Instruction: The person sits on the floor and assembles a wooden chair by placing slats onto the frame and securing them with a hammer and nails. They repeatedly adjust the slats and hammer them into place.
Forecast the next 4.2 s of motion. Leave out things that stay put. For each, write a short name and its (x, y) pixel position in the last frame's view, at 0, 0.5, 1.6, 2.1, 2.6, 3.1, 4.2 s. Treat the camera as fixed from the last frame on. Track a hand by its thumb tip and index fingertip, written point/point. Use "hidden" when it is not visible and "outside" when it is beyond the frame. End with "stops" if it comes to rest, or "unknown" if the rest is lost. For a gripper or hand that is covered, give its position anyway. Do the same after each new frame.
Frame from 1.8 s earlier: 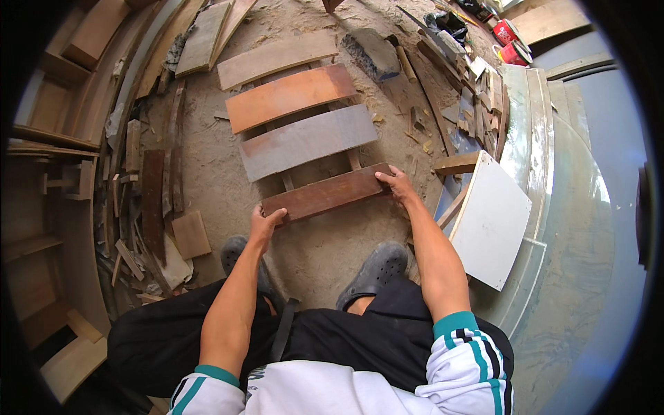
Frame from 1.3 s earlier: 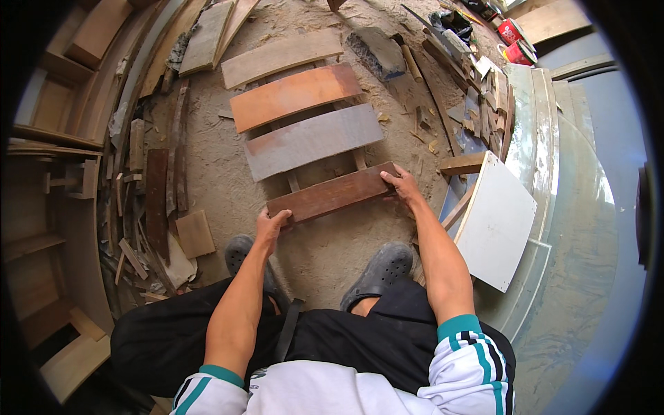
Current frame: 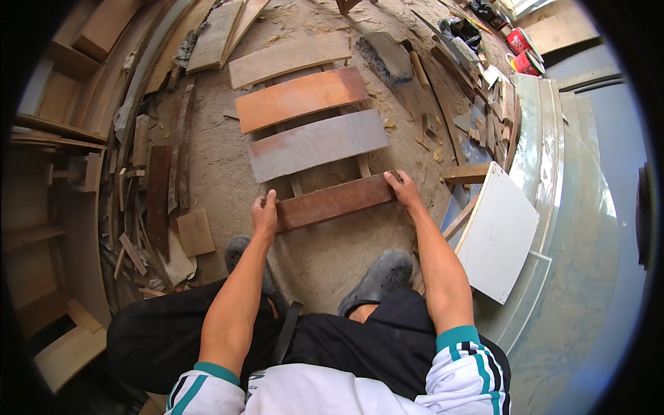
left hand: (273, 190)/(271, 197) (261, 160)/(254, 159) (252, 148)/(247, 150) (248, 127)/(243, 121) (249, 127)/(242, 122) (255, 137)/(256, 145) (259, 149)/(258, 155)
right hand: (385, 174)/(389, 173) (380, 133)/(386, 125) (388, 124)/(391, 120) (364, 95)/(368, 88) (367, 99)/(368, 91) (370, 115)/(379, 110) (374, 136)/(382, 138)

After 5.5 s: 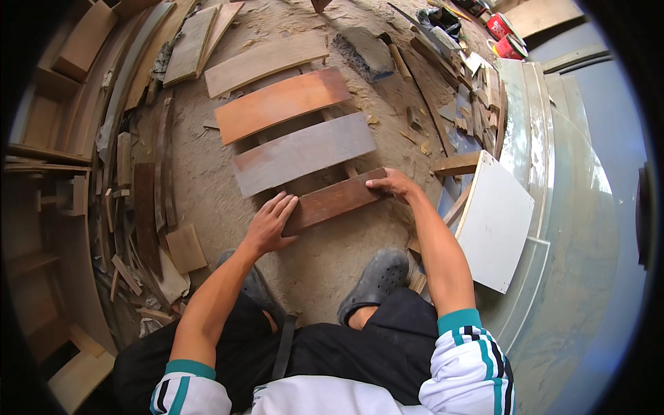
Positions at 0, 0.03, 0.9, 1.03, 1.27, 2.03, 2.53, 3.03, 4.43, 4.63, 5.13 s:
dark brown wooden slat: (328, 202) (328, 202) (325, 204) (325, 204) (325, 204) (324, 204) (324, 204) (324, 204) (317, 199) (291, 197) (276, 192)
grey wooden slat: (304, 154) (304, 154) (304, 154) (304, 154) (304, 154) (304, 154) (304, 154) (304, 154) (304, 154) (302, 150) (282, 157)
left hand: (294, 238)/(295, 197) (294, 237)/(295, 197) (307, 203)/(290, 169) (313, 195)/(295, 162) (314, 193)/(300, 162) unknown
right hand: (368, 184)/(366, 177) (368, 184)/(366, 177) (368, 172)/(377, 171) (366, 175)/(375, 172) (366, 177)/(375, 171) (353, 160)/(369, 136) (331, 166)/(341, 140) (350, 156)/(360, 130) (377, 132)/(377, 150) (367, 127)/(381, 132) (350, 118)/(348, 136)

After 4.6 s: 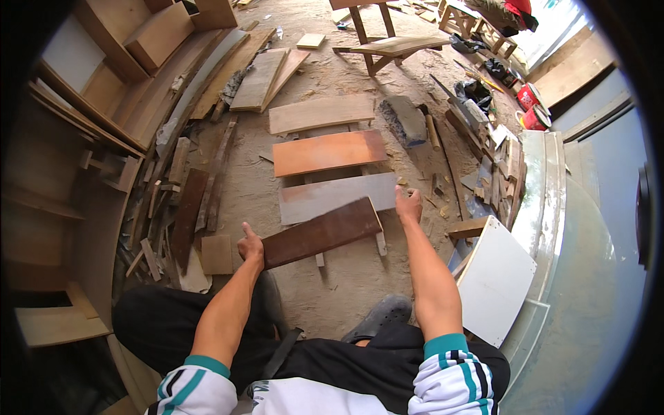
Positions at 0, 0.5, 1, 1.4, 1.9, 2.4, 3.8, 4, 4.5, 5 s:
dark brown wooden slat: (322, 233) (310, 226) (211, 188) (172, 188) (183, 175) (209, 153) stops
grey wooden slat: (338, 196) (321, 199) (219, 165) (191, 167) (199, 165) (218, 145) stops
left hand: (245, 222)/(261, 241) (242, 202)/(248, 223) (166, 162)/(156, 180) (159, 155)/(152, 172) (189, 134)/(179, 131) (249, 93)/(242, 95) (263, 138)/(268, 139) (261, 141)/(265, 142) stops
right hand: (396, 186)/(407, 193) (382, 177)/(379, 192) (284, 141)/(275, 161) (232, 176)/(245, 169) (228, 192)/(240, 192) (380, 116)/(383, 121) (379, 119)/(375, 122) (380, 117)/(375, 121) (377, 115)/(373, 119) (373, 114)/(369, 118)

